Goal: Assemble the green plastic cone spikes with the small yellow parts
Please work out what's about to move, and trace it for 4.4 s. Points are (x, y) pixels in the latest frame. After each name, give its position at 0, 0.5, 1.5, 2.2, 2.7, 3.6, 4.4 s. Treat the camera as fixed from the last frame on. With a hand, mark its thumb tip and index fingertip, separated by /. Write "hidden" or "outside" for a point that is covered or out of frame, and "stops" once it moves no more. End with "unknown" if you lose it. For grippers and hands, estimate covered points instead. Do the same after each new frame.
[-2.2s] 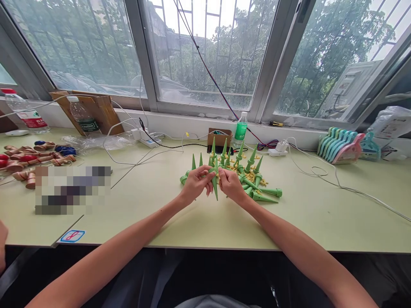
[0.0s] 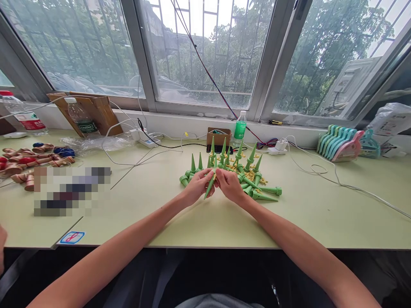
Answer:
green plastic cone spike: (210, 185) (211, 185) (210, 193) stops
left hand: (217, 171)/(218, 177) (217, 171)/(216, 174) (214, 182)/(212, 180) (215, 181)/(214, 183) (215, 181)/(215, 183) (213, 184)/(215, 185) (214, 179)/(215, 184)
right hand: (217, 169)/(219, 184) (222, 165)/(224, 178) (219, 178)/(218, 181) (219, 181)/(219, 182) (220, 181)/(220, 181) (217, 175)/(215, 178) (216, 174)/(215, 178)

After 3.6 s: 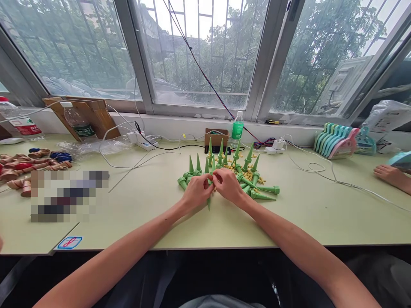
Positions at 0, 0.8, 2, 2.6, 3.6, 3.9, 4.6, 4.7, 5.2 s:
green plastic cone spike: (209, 194) (209, 194) (207, 192) (208, 190) stops
left hand: (211, 184)/(213, 186) (212, 180)/(213, 185) (209, 184)/(212, 184) (208, 177)/(211, 176) (206, 172)/(206, 171) (207, 173)/(207, 171) (210, 175)/(209, 173) stops

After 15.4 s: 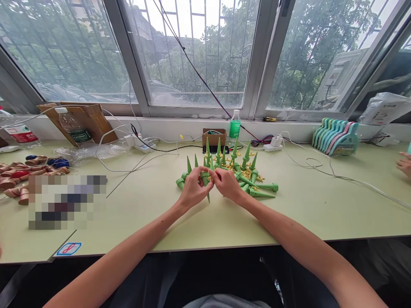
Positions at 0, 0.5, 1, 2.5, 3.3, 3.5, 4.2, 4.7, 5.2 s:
green plastic cone spike: (207, 187) (207, 186) (207, 187) (208, 177) (208, 181) (208, 180) (204, 182) stops
left hand: (212, 181)/(210, 174) (212, 180)/(210, 174) (214, 181)/(210, 175) (207, 175)/(205, 168) (205, 177)/(206, 175) (205, 177)/(207, 176) (202, 168)/(199, 168) (201, 167)/(199, 169) (203, 169)/(201, 171)
right hand: (210, 171)/(218, 182) (210, 171)/(218, 183) (209, 172)/(218, 184) (216, 167)/(221, 178) (216, 166)/(221, 178) (216, 166)/(221, 178) (209, 180)/(213, 183) (218, 166)/(222, 174) (216, 168)/(220, 173)

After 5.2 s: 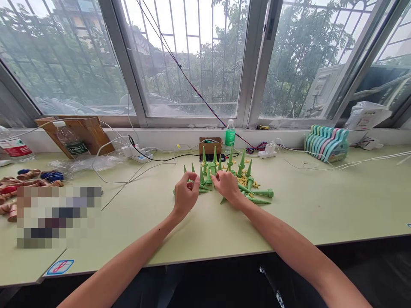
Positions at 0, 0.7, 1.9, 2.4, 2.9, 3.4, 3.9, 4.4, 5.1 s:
green plastic cone spike: (209, 175) (213, 184) (215, 183) (215, 183) (215, 183) (215, 183) (215, 183) (215, 183) hidden
left hand: (200, 178)/(198, 180) (202, 179)/(200, 181) (204, 181)/(202, 184) (205, 182)/(204, 185) (196, 178)/(195, 178) (204, 192)/(206, 191) (208, 191)/(210, 193) (221, 199)/(225, 194) (226, 178)/(221, 178)
right hand: (213, 176)/(217, 181) (214, 177)/(218, 183) (221, 166)/(225, 173) (220, 167)/(223, 172) (226, 161)/(227, 165) (204, 193)/(210, 199) (240, 184)/(241, 179) (248, 189)/(246, 180) (243, 186)/(243, 180)

